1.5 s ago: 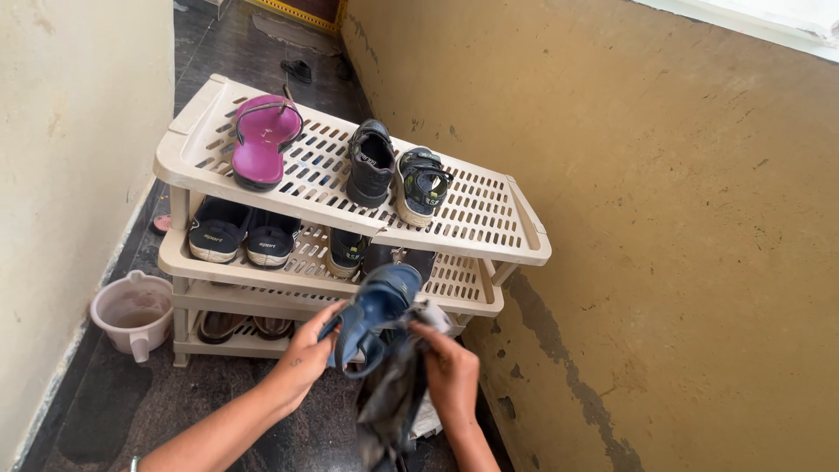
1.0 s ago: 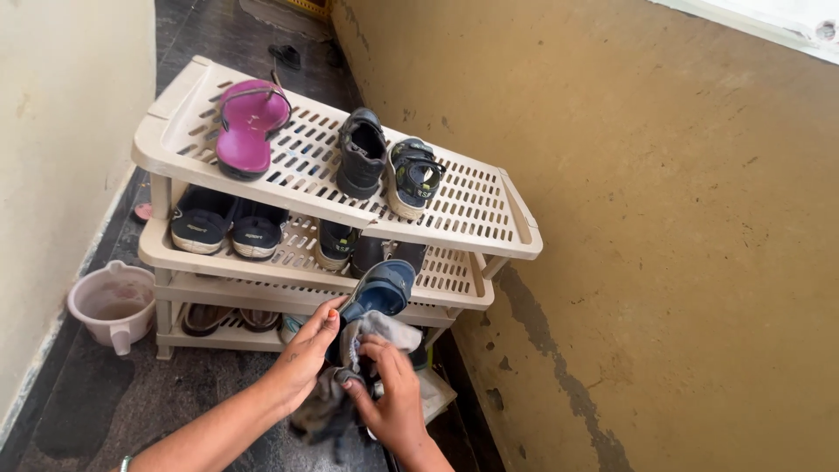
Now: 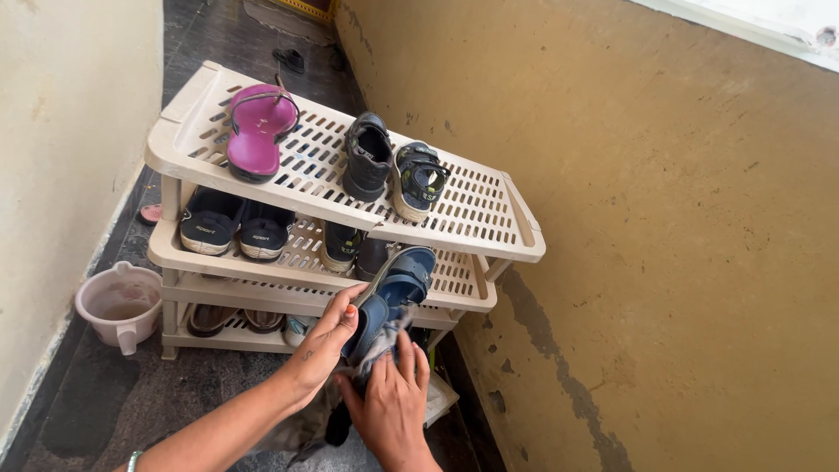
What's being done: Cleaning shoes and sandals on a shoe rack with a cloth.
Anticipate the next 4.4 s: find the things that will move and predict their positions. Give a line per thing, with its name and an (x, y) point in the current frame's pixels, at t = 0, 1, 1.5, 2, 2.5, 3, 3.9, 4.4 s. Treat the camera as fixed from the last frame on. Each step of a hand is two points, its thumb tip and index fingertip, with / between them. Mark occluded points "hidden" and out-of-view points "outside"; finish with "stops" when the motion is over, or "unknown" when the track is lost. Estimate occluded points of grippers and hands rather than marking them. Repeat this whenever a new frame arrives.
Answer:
blue strapped sandal: (387, 302) (376, 325) (370, 320) (339, 301) (362, 343) (381, 360) (370, 370) (377, 378)
grey cleaning cloth: (343, 387) (345, 423) (369, 423) (338, 412) (449, 349) (383, 410) (385, 335) (413, 368)
left hand: (351, 304)/(369, 289) (358, 321)/(375, 321) (368, 326)/(371, 316) (356, 310)/(340, 290) (334, 381)/(348, 326) (342, 394)/(360, 349) (340, 391)/(343, 359) (350, 406)/(360, 354)
right hand: (336, 378)/(369, 341) (354, 392)/(377, 347) (345, 399)/(366, 372) (389, 367)/(380, 357) (474, 335)/(469, 320) (434, 324)/(430, 327) (404, 341)/(392, 318) (435, 320)/(425, 320)

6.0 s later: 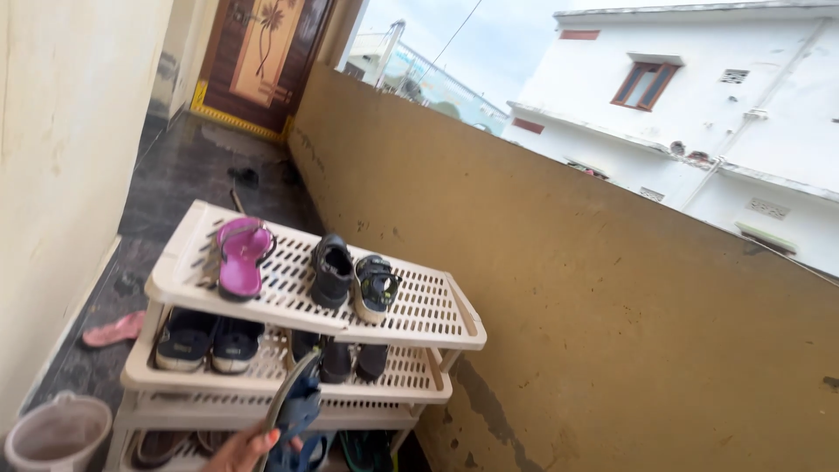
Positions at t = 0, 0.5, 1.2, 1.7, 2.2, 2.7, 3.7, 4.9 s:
blue strapped sandal: (296, 409) (312, 427) (334, 414) (453, 299) (442, 303) stops
grey cleaning cloth: hidden hidden hidden (426, 434) (406, 454) outside outside outside
left hand: (274, 427)/(292, 419) (289, 449)/(303, 430) (293, 442)/(308, 424) (290, 424)/(313, 438) (285, 426)/(303, 445) (244, 466)/outside outside outside

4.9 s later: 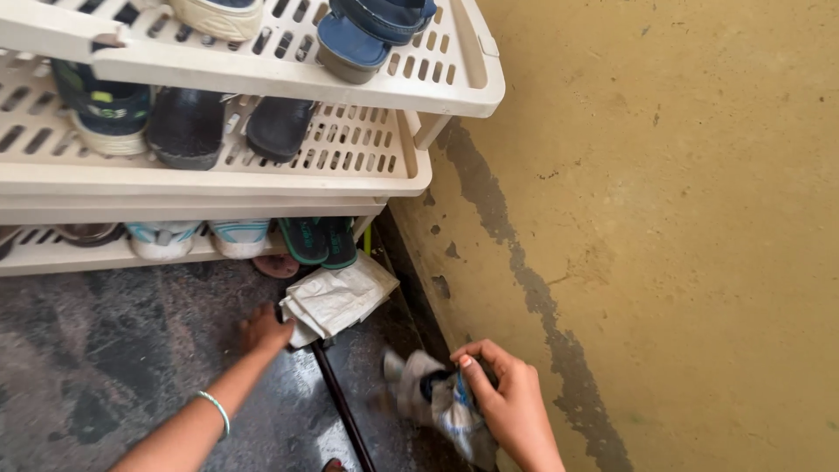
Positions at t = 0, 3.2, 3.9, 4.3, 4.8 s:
grey cleaning cloth: (439, 400) (314, 337) (287, 337) (320, 317) (303, 353)
light pink flip-flop: (277, 264) (215, 300) (154, 238) (125, 245) (209, 205)
left hand: (296, 319)/(274, 304) (141, 305)/(144, 305) (32, 274)/outside outside outside
right hand: (465, 357)/(463, 360) (350, 308)/(343, 297) (362, 256)/(367, 274) (395, 221)/(368, 234) (344, 216)/(320, 219)

